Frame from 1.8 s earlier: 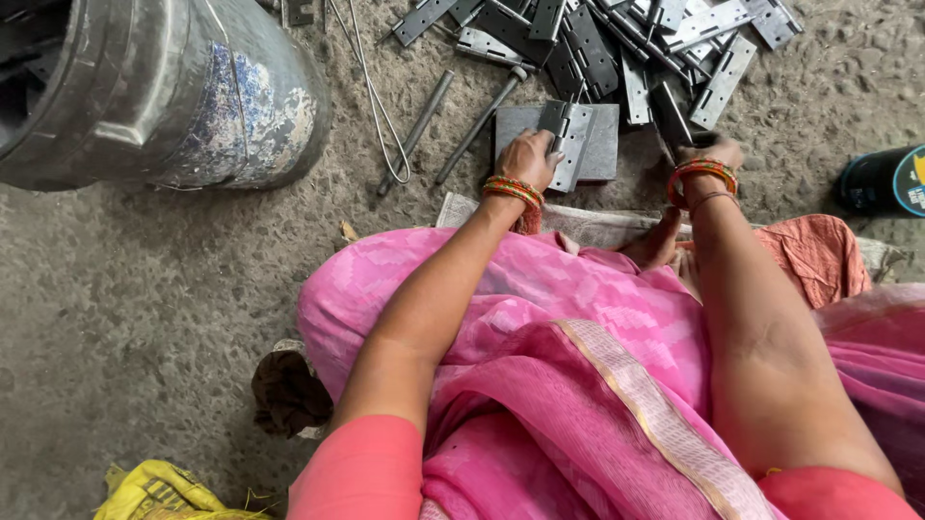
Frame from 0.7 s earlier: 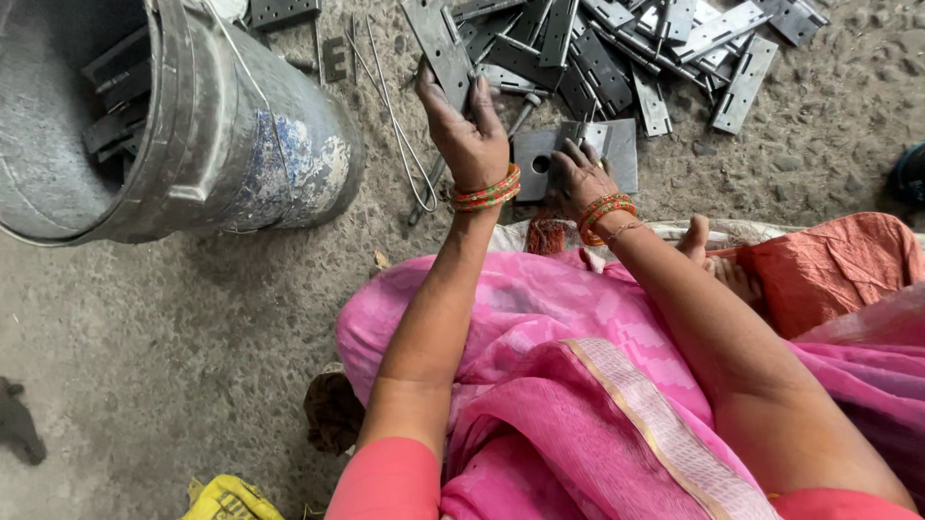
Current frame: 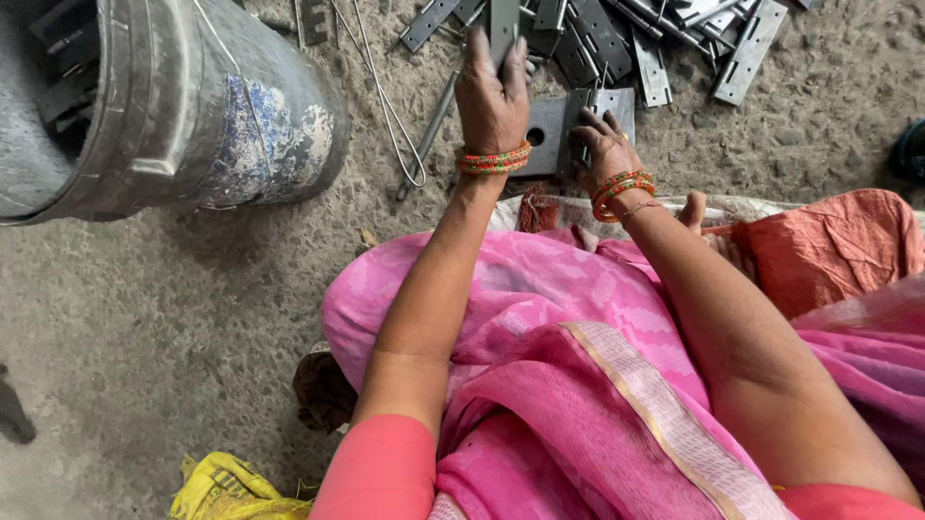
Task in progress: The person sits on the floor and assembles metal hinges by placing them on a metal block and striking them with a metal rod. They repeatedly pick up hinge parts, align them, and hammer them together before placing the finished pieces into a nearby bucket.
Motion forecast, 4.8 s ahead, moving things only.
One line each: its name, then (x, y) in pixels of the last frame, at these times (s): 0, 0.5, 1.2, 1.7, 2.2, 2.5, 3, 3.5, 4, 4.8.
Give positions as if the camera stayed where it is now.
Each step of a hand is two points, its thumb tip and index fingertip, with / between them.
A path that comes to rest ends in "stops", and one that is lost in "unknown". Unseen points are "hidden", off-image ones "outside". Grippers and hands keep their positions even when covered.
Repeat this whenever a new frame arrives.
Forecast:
stack of metal hinges: (593, 123) (587, 121) (576, 157) (576, 157) (576, 157) (576, 157) (586, 129) (597, 119) (613, 132) (576, 112)
perforated steel hinge: (503, 26) (538, 87) (614, 59) (614, 60) (603, 85) (565, 91) (614, 126) hidden hidden hidden
left hand: (519, 41)/(509, 34) (530, 132)/(523, 120) (602, 96)/(586, 71) (579, 90)/(561, 52) (571, 72)/(573, 54) (542, 91)/(542, 77) (590, 153)/(573, 130) (609, 160)/(606, 127) (626, 158)/(604, 132) (596, 118)/(587, 81)
right hand: (576, 163)/(572, 132) (588, 152)/(577, 119) (621, 46)/(599, 55) (636, 49)/(626, 64) (630, 50)/(616, 57) (654, 58)/(638, 67) (660, 95)/(664, 115) (631, 111)/(658, 131) (628, 139)/(667, 140) (592, 126)/(610, 85)

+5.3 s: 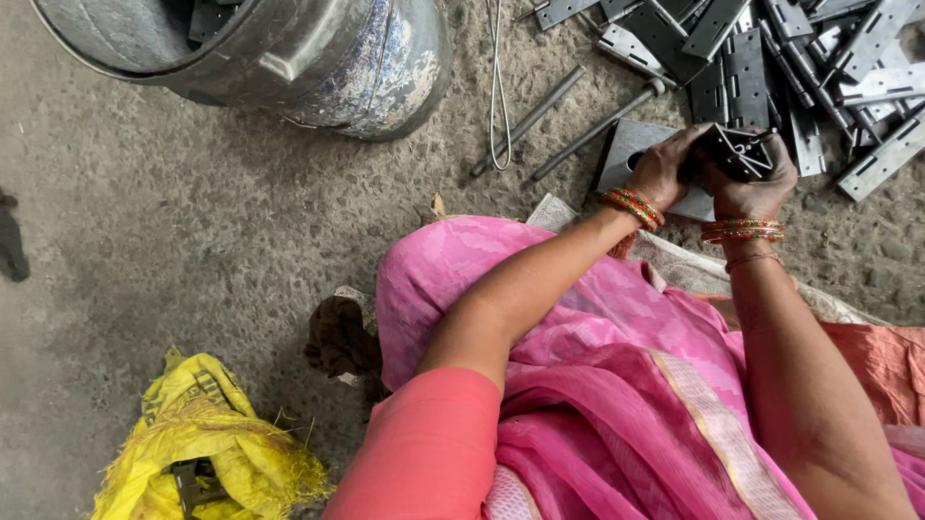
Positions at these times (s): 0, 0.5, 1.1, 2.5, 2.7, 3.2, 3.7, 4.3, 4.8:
thick steel rod: (529, 121) (534, 114) (531, 104) (711, 120) (785, 84) (747, 115) outside (706, 131) (860, 28)
stack of metal hinges: (734, 153) (750, 160) (726, 151) (767, 161) (762, 159) (765, 163) (764, 159) (763, 159) (763, 151)
left hand: (702, 163)/(729, 105) (573, 103)/(565, 70) (508, 118)/(507, 123) (654, 165)/(638, 165) (685, 141)/(670, 140) (672, 166)/(656, 155) (640, 92)/(651, 64) (656, 180)/(638, 183) (724, 131)/(732, 125)
right hand: (699, 151)/(735, 136) (691, 155)/(714, 135) (717, 126)/(734, 112) (658, 142)/(686, 123) (656, 142)/(686, 121) (661, 146)/(692, 126) (669, 143)/(698, 125) (668, 139)/(695, 115) (666, 132)/(683, 115)

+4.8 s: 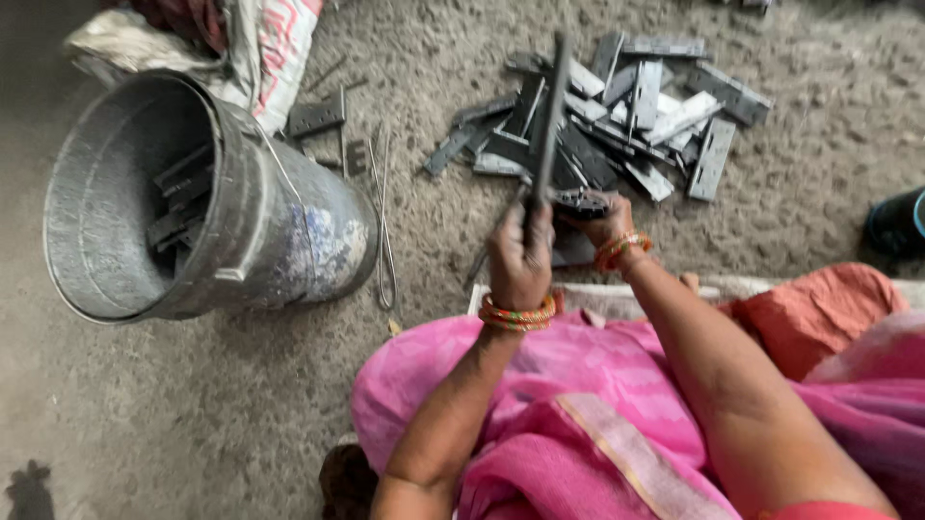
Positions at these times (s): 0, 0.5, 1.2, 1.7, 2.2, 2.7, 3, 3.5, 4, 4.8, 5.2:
thick steel rod: (551, 127) (575, 204) (580, 169) (219, 279) (572, 146) (615, 208) (550, 134) (547, 186) (553, 150) (587, 194) (412, 133)
left hand: (545, 202)/(555, 195) (573, 245)/(563, 248) (569, 226)/(552, 210) (435, 279)/(444, 226) (551, 222)/(548, 221) (596, 246)/(584, 246) (542, 220)/(540, 207) (543, 228)/(537, 235) (543, 227)/(530, 205) (574, 234)/(557, 239) (469, 196)/(469, 175)
right hand: (562, 210)/(567, 194) (568, 215)/(575, 200) (569, 220)/(573, 205) (568, 213)/(577, 199) (571, 210)/(578, 195) (593, 192)/(588, 188) (568, 214)/(573, 200) stops

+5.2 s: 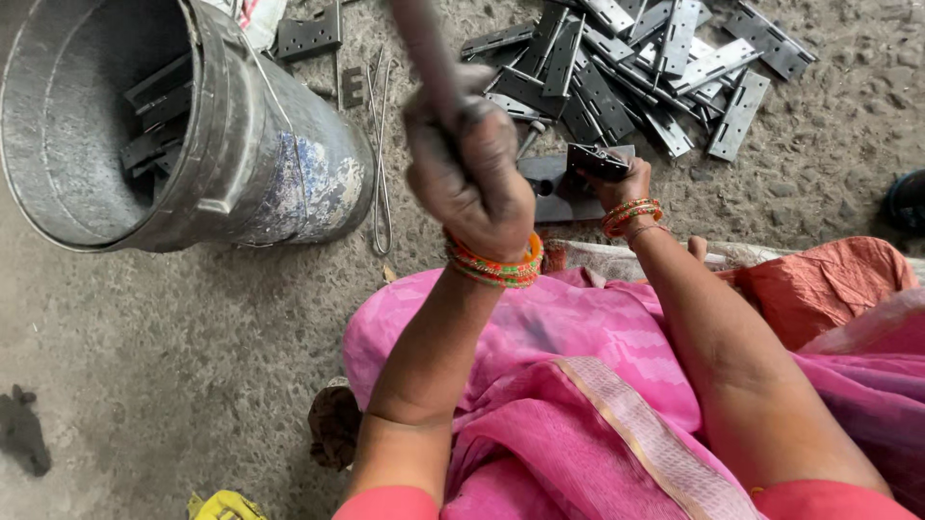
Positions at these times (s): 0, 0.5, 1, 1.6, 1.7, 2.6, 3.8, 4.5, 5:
thick steel rod: (429, 51) (566, 122) (585, 114) (227, 74) (559, 88) (593, 134) (622, 126) (444, 165) (454, 163)
stack of metal hinges: (598, 162) (599, 160) (599, 165) (605, 162) (604, 163) (611, 163) (616, 170) (660, 140) outside
left hand: (490, 133)/(490, 108) (559, 174)/(545, 184) (563, 182)/(547, 171) (473, 163)/(467, 122) (557, 175)/(545, 144) (571, 183)/(560, 191) (575, 186)/(563, 168) (454, 168)/(457, 172) (470, 129)/(469, 131)
right hand: (579, 168)/(586, 155) (580, 164)/(586, 151) (582, 168)/(594, 154) (588, 167)/(602, 152) (586, 167)/(600, 155) (590, 163)/(601, 148) (594, 165)/(603, 154) (650, 122)/(663, 123) outside

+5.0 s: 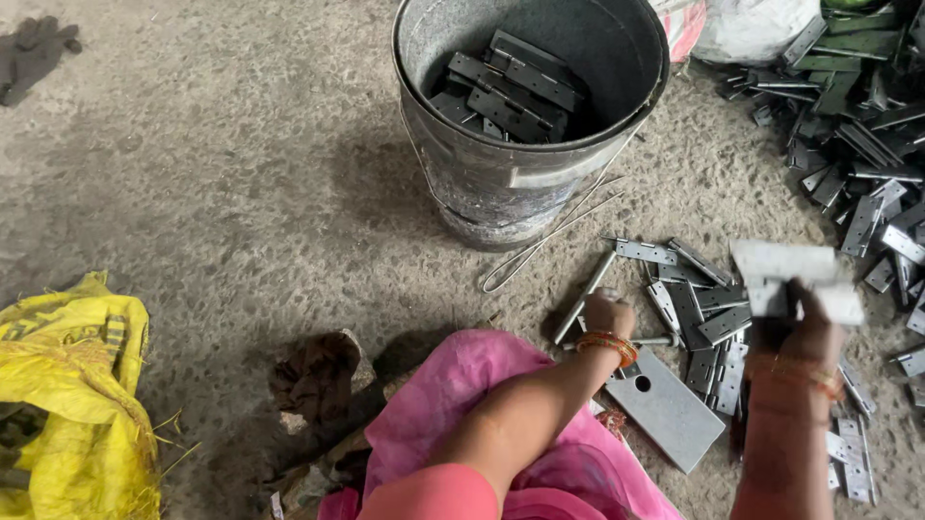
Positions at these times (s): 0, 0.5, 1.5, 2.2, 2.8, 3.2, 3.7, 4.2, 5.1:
thick steel rod: (584, 298) (589, 294) (589, 294) (589, 294) (589, 294) (589, 294) (582, 294) (587, 295) (710, 400)
perforated steel hinge: (626, 363) (626, 363) (626, 363) (690, 417) (697, 352) (653, 399) (718, 403) (689, 399) (691, 408)
left hand: (623, 295)/(617, 293) (603, 263)/(606, 260) (655, 257)/(654, 258) (707, 406)/(714, 395) (673, 351)/(665, 355) (658, 391)/(642, 388) (570, 308)/(561, 301) (578, 315)/(571, 319) (655, 402)/(647, 390)

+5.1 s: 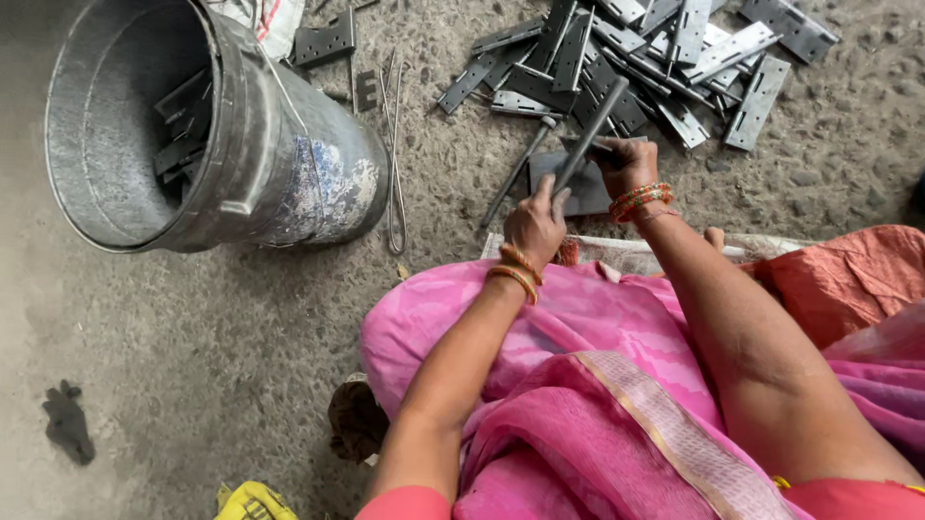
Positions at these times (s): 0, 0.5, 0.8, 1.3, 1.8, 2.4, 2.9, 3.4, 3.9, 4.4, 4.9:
thick steel rod: (588, 137) (139, 21) (590, 106) (422, 55) (556, 115) (449, 167) (449, 167) (449, 167) (449, 167) (443, 171) (390, 66)
perforated steel hinge: (608, 149) (599, 138) (610, 147) (603, 142) (613, 140) (599, 106) (641, 70) (603, 88) (655, 159) (654, 180) (633, 174)
left hand: (567, 182)/(559, 179) (304, 109)/(314, 63) (559, 152)/(549, 134) (458, 103)/(439, 66) (554, 158)/(546, 156) (551, 109)/(545, 118) (602, 108)/(612, 98) (583, 92)/(576, 94) (608, 180)/(597, 170) (484, 171)/(460, 183) (431, 123)/(456, 134)
right hand: (593, 150)/(590, 135) (597, 145)/(599, 129) (598, 149)/(597, 132) (600, 150)/(601, 132) (611, 144)/(614, 128) (610, 104)/(614, 101) (646, 62)/(642, 50) (633, 56)/(624, 54) (641, 148)/(651, 140) (657, 173)/(668, 150) (648, 170)/(665, 161)

